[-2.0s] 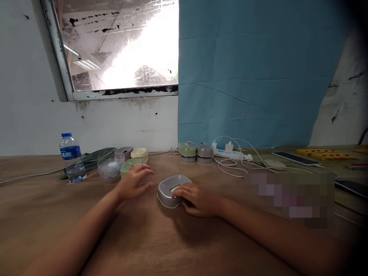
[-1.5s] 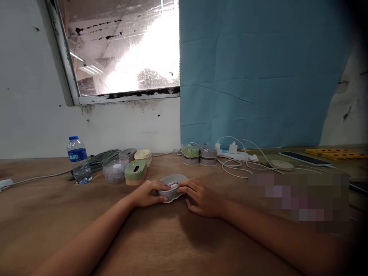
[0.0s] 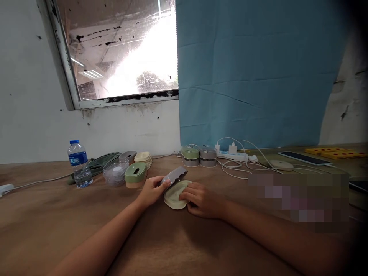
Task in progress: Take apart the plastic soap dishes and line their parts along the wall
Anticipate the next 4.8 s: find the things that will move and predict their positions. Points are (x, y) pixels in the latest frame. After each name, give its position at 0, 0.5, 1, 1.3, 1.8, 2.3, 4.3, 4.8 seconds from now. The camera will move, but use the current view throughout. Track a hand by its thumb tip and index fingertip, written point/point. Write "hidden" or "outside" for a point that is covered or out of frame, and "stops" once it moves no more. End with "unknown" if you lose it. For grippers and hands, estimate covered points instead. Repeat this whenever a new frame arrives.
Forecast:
grey slotted soap dish shell: (174, 176) (162, 163) (137, 163) (136, 165) (136, 166) (135, 164) (165, 167) (162, 160)
cream soap dish tray: (177, 195) (177, 195) (177, 194) (176, 194) (176, 194) (177, 188) (176, 162) (174, 163)
left hand: (171, 181)/(173, 181) (163, 179)/(166, 171) (142, 170)/(143, 167) (141, 171)/(141, 168) (141, 172)/(141, 168) (147, 176)/(149, 171) (167, 176)/(167, 173) (162, 168)/(165, 166)
right hand: (189, 202)/(182, 202) (189, 202)/(181, 202) (189, 202)/(181, 203) (189, 202)/(181, 203) (189, 201)/(182, 202) (192, 194)/(184, 193) (173, 169)/(174, 165) unknown

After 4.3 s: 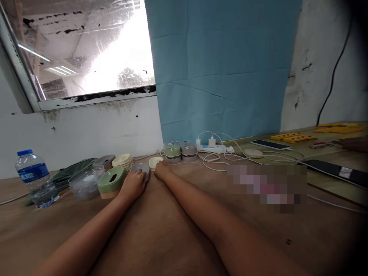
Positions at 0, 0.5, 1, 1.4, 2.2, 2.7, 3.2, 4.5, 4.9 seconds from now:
grey slotted soap dish shell: (142, 169) (142, 162) (139, 162) (134, 164) (124, 168) stops
green slotted soap dish shell: (172, 150) (172, 150) (172, 150) (172, 150) (170, 152) (167, 163) (154, 198) (159, 205) (159, 205)
clear soap dish lid: (172, 145) (172, 145) (172, 145) (172, 145) (171, 146) (167, 156) (152, 187) (145, 186) (142, 184)
left hand: (147, 179)/(147, 175) (143, 170)/(146, 167) (141, 169)/(143, 165) (142, 177)/(147, 172) (137, 187)/(142, 185) (140, 193)/(146, 182) (137, 205)/(145, 186) (139, 198)/(147, 194) (138, 193)/(145, 191)

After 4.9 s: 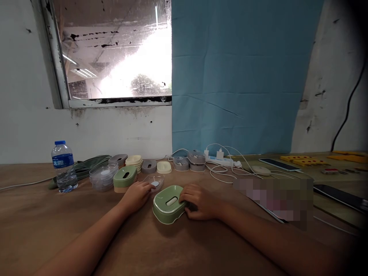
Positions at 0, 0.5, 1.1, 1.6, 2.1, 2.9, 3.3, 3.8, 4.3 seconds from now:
green slotted soap dish shell: (169, 205) (169, 204) (169, 203) (170, 192) (141, 161) (127, 171) (127, 171) (128, 170) (124, 172)
clear soap dish lid: (155, 183) (146, 181) stops
cream soap dish tray: (172, 202) (172, 201) (170, 202) (170, 202) (168, 205) (167, 205) (168, 205) (169, 205) (177, 192)
left hand: (150, 191)/(156, 190) (146, 188)/(150, 186) (163, 209)/(167, 196) (167, 200)/(168, 196) (143, 176)/(146, 168) (126, 177)/(129, 173) (126, 176)/(129, 172) (129, 177)/(131, 169) (144, 192)/(152, 187)
right hand: (189, 208)/(180, 204) (189, 209)/(181, 205) (189, 209)/(177, 201) (186, 204)/(179, 198) (185, 210)/(177, 210) (185, 212)/(177, 213) (185, 212)/(177, 212) (180, 226)/(166, 217) (181, 206)/(180, 200)

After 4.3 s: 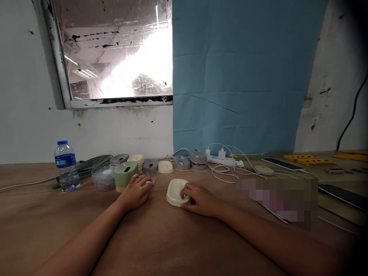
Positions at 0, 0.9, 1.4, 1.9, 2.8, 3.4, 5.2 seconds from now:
cream soap dish tray: (178, 192) (164, 157) hidden hidden (165, 165) stops
grey slotted soap dish shell: (182, 164) (182, 164) (182, 164) (182, 164) (180, 165) (179, 191) (194, 207)
clear soap dish lid: (182, 159) (182, 159) (182, 159) (182, 159) (180, 161) (179, 183) hidden
left hand: (146, 192)/(154, 187) (143, 189)/(150, 184) (143, 189)/(150, 184) (143, 187)/(150, 185) (143, 187)/(151, 182) (168, 197)/(169, 178) (174, 203)/(181, 189)
right hand: (183, 206)/(182, 200) (166, 165)/(165, 162) unknown

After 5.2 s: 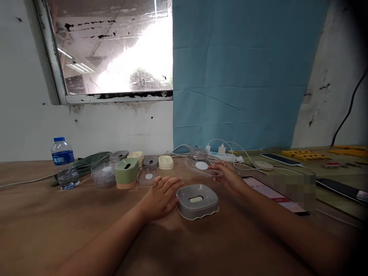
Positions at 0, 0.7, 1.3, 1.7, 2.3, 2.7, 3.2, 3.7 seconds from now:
grey slotted soap dish shell: (197, 202) (197, 202) (197, 202) (197, 202) (196, 202) (190, 196) (184, 194) (154, 167)
clear soap dish lid: hidden (194, 189) (150, 171) (150, 174) (149, 175) stops
cream soap dish tray: (196, 199) (196, 199) (196, 199) (196, 199) (196, 200) (189, 195) (185, 197) (195, 180)
left hand: (177, 199)/(184, 184) (174, 203)/(186, 202) (151, 176)/(155, 176) (150, 180)/(152, 178) (149, 183)/(152, 181) (161, 182)/(157, 166) (178, 218)/(178, 174) (152, 171)/(154, 164)

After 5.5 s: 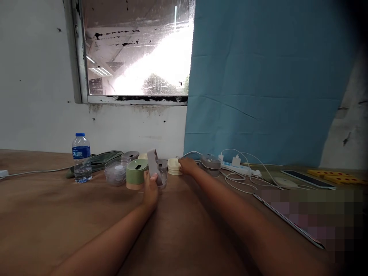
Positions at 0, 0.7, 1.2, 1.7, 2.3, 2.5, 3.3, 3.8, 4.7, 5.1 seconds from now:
grey slotted soap dish shell: (155, 166) (176, 173) (178, 159) (162, 157) (159, 160) stops
cream soap dish tray: (175, 163) hidden hidden (165, 171) (165, 171) (165, 171) (165, 171) (165, 171) (173, 164) (171, 164)
left hand: (157, 173)/(159, 174) (176, 190)/(173, 183) (164, 179)/(161, 171) (160, 180)/(160, 179) (159, 180)/(159, 180) (158, 180)/(159, 180) (158, 180)/(160, 180) (156, 177)/(157, 177) (159, 179)/(161, 179) (160, 179)/(161, 179)
right hand: (178, 164)/(178, 160) (175, 202)/(168, 182) (177, 172)/(176, 165) (163, 160)/(163, 157) unknown

